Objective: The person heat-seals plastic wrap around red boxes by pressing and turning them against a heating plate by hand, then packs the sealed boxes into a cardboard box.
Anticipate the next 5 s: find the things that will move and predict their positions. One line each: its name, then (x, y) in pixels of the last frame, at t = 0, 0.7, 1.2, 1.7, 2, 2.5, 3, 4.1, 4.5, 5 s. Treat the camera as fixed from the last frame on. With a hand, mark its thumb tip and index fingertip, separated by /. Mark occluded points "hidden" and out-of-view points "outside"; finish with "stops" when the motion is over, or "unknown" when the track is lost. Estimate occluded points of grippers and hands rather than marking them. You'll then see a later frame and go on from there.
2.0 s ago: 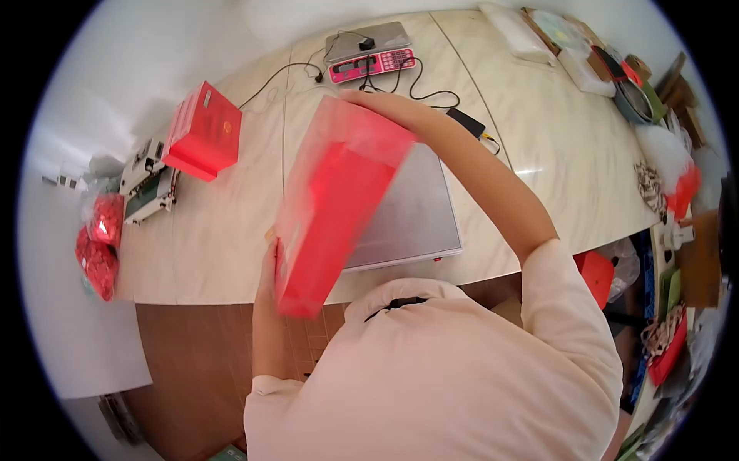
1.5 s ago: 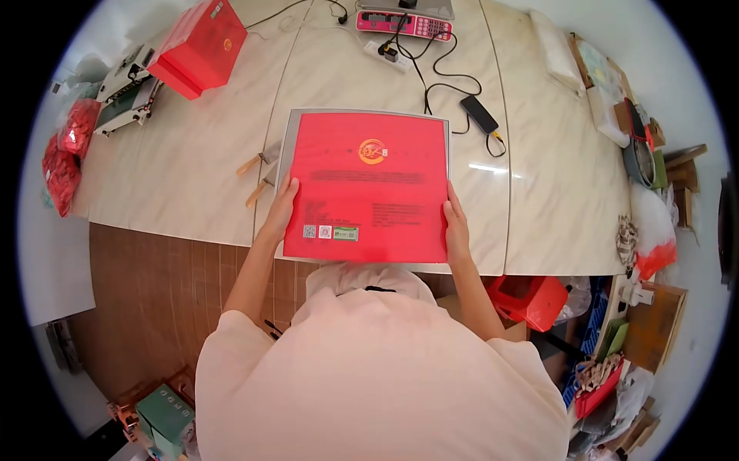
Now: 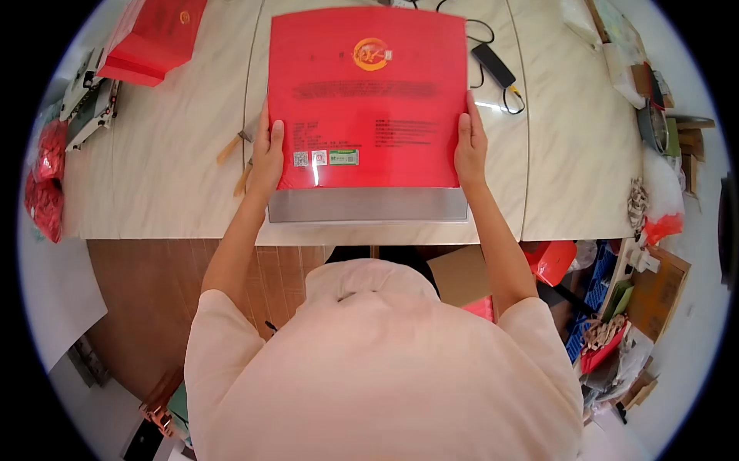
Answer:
red gift box in plastic wrap: (368, 101) (369, 155) (361, 148) (372, 186) (388, 129) (373, 155) (380, 157) (332, 171) (354, 148) (360, 151)
right hand: (459, 121)/(464, 101) (457, 179)/(459, 153) (450, 161)/(449, 136) (469, 165)/(461, 145) (574, 193)/(549, 137) (503, 220)/(483, 196) (499, 170)/(494, 158) (420, 170)/(421, 153) (449, 148)/(449, 135) (465, 164)/(464, 144)

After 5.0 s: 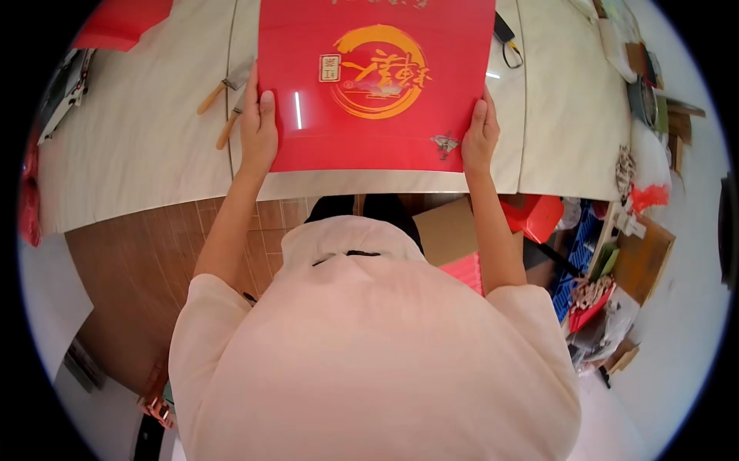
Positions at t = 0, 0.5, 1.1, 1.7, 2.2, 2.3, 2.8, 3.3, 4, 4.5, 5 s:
red gift box in plastic wrap: (374, 78) (365, 103) (363, 92) (341, 84) (423, 8) (404, 101) (385, 172) (385, 222) (388, 190) (518, 210) (549, 338)
left hand: (270, 84)/(261, 61) (264, 116)/(260, 94) (263, 106)/(266, 89) (244, 84)/(248, 74) (178, 71)/(223, 36) (190, 118)/(226, 88) (259, 220)/(271, 196) (301, 255)/(310, 250) (298, 224)/(316, 218) (412, 283)/(393, 220) (531, 311)/(537, 323)
right hand: (482, 100)/(478, 83) (471, 118)/(471, 98) (467, 109)/(467, 90) (443, 95)/(441, 81) (595, 128)/(571, 95) (571, 158)/(554, 130) (480, 207)/(474, 188) (465, 254)/(455, 239) (476, 209)/(459, 197) (560, 270)/(543, 240) unknown

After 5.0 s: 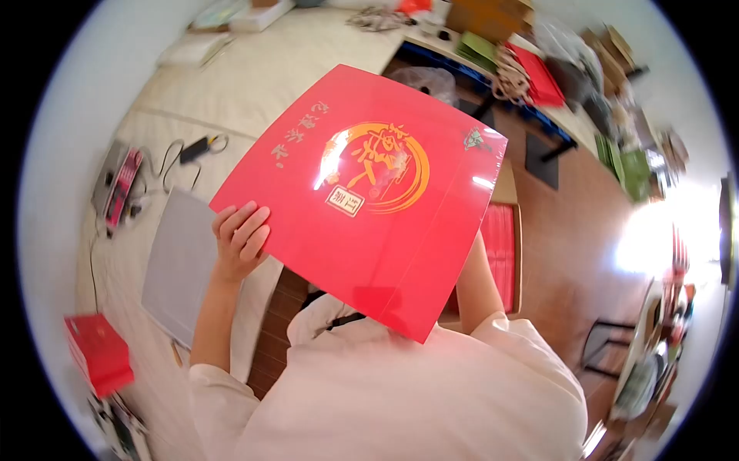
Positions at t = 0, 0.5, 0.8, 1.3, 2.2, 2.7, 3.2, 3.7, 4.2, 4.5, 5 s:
red gift box in plastic wrap: (367, 190) (395, 190) (392, 199) (292, 136) (314, 148) (240, 223) (217, 280) (208, 298) (160, 283) (156, 277) (196, 229)
left hand: (270, 233)/(266, 234) (276, 193)/(273, 200) (284, 207)/(282, 211) (314, 224)/(280, 169) (233, 213)/(215, 193) (259, 197)/(245, 181) (225, 299)/(231, 279) (238, 330)/(246, 312) (223, 352)/(234, 344) (154, 328)/(146, 328) (172, 256)/(158, 258)

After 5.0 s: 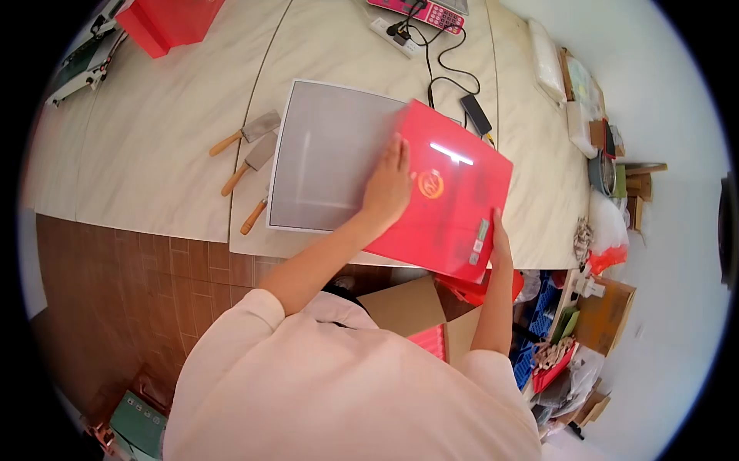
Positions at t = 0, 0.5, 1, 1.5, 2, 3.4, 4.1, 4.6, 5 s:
red gift box in plastic wrap: (441, 192) (419, 174) (334, 157) (379, 166) (371, 226) (515, 314) (474, 383) (430, 405) (407, 390)
left hand: (413, 172)/(401, 141) (374, 153)/(361, 123) (259, 131)/(250, 110) (322, 143)/(306, 114) (293, 269)/(297, 251) (444, 254)/(453, 267) (486, 352)/(482, 338) (464, 316)/(475, 303) (433, 244)/(455, 231)
right hand: (498, 208)/(486, 204) (486, 185)/(475, 182) (409, 149)/(406, 146) (456, 171)/(448, 170) (446, 212)/(458, 197) (577, 347)/(580, 325) (480, 416)/(469, 406) (431, 422)/(431, 428) (399, 394)/(407, 403)

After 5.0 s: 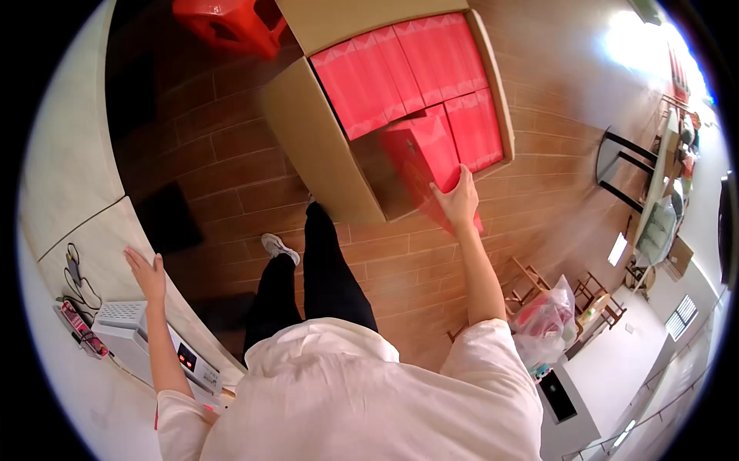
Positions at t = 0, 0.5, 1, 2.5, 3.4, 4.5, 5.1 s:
red gift box in plastic wrap: (427, 165) (430, 143) (427, 146) hidden hidden hidden hidden
red gift box in plastic wrap: (182, 426) (182, 426) (182, 426) (182, 426) (182, 423) (205, 444) outside
red gift box in plastic wrap: (199, 447) (199, 447) (199, 447) (199, 447) (191, 418) (214, 451) (213, 435)
red gift box in plastic wrap: (204, 454) (204, 454) (204, 454) (204, 454) (211, 434) outside (229, 453)
left hand: (153, 255)/(127, 246) (153, 253)/(124, 250) (160, 248)/(127, 245) (205, 456)/(204, 450) (222, 423)/(218, 412) outside outside/(199, 459)
right hand: (431, 186)/(461, 166) (430, 158)/(451, 144) (411, 150)/(426, 137) (170, 445)/(162, 437) (192, 401)/(197, 390) (194, 444)/(172, 442) outside

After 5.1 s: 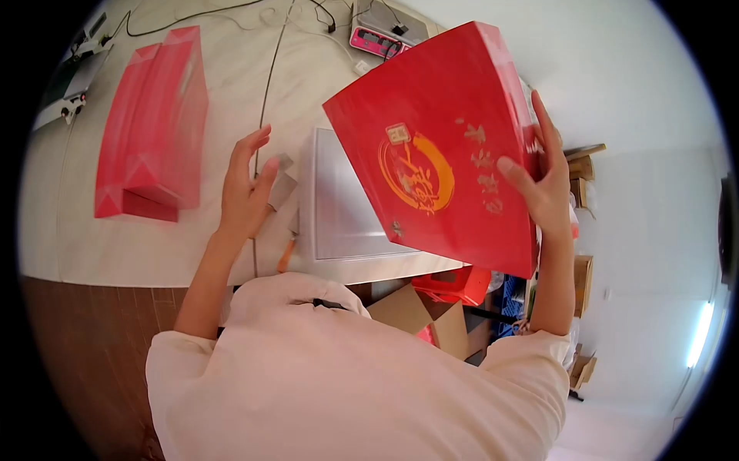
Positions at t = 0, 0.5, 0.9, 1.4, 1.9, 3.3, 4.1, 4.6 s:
red gift box in plastic wrap: (445, 156) (439, 164) (445, 175) (509, 191) (499, 181) (454, 160) (509, 185) (377, 156)
left hand: (277, 159)/(269, 128) (351, 153)/(330, 125) (373, 182)/(343, 142) (459, 158)/(429, 110) (447, 159)/(422, 116) (348, 152)/(312, 99) (464, 157)/(444, 120) (264, 178)/(274, 183)
right hand: (504, 159)/(531, 100) (489, 196)/(491, 165) (477, 205)/(480, 184) (529, 181)/(523, 168) (531, 184)/(521, 167) (498, 171)/(488, 151) (547, 201)/(529, 181) (500, 177)/(492, 156)

